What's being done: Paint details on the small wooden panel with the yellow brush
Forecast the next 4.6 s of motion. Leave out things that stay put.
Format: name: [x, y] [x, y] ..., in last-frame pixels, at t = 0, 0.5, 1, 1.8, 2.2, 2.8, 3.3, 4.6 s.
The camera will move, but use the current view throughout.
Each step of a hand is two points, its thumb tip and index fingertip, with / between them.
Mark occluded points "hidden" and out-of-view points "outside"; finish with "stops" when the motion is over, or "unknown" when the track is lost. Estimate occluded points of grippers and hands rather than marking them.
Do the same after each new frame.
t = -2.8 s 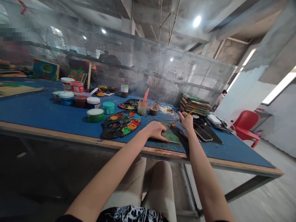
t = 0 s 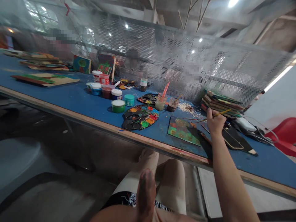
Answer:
yellow paintbrush: [215, 117] [209, 116] [210, 115] [209, 116] stops
right hand: [208, 108]/[210, 119] [202, 109]/[205, 119] stops

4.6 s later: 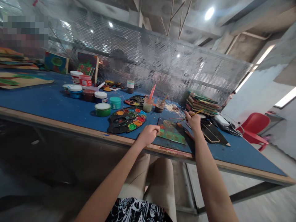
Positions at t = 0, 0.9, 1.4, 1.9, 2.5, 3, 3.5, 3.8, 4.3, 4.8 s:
yellow paintbrush: [191, 117] [195, 116] [197, 118] [200, 118] [156, 93] [147, 99] [144, 99] [140, 97] stops
yellow paintbrush with dark tip: [162, 101] [162, 101] [162, 101] [162, 101] hidden hidden hidden [162, 99] [161, 98] [158, 94]
right hand: [186, 110]/[189, 119] [187, 110]/[188, 119] [189, 110]/[191, 119] [191, 110]/[192, 119] [168, 92]/[171, 95] [162, 94]/[164, 93] [161, 93]/[163, 94] [161, 95]/[163, 94] [163, 91]/[163, 94] [162, 91]/[164, 94]

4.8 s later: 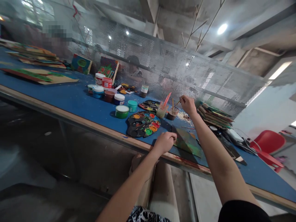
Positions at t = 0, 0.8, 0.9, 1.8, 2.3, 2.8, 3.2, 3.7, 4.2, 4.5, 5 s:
yellow paintbrush with dark tip: [179, 102] [179, 101] [179, 101] [179, 103] [179, 104] [179, 104] [179, 104] [180, 104] [183, 103] [210, 103] [220, 110]
right hand: [180, 98]/[181, 102] [181, 98]/[182, 102] [181, 99]/[182, 102] [181, 100]/[181, 103] [181, 100]/[182, 104] [181, 101]/[182, 104] [182, 101]/[182, 105] [182, 101]/[182, 105] [185, 101]/[184, 104] [215, 100]/[212, 104] unknown

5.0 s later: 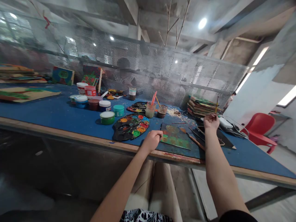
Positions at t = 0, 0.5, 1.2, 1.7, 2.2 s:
yellow paintbrush with dark tip: [201, 102] [210, 106] [197, 102] [193, 107] [177, 111]

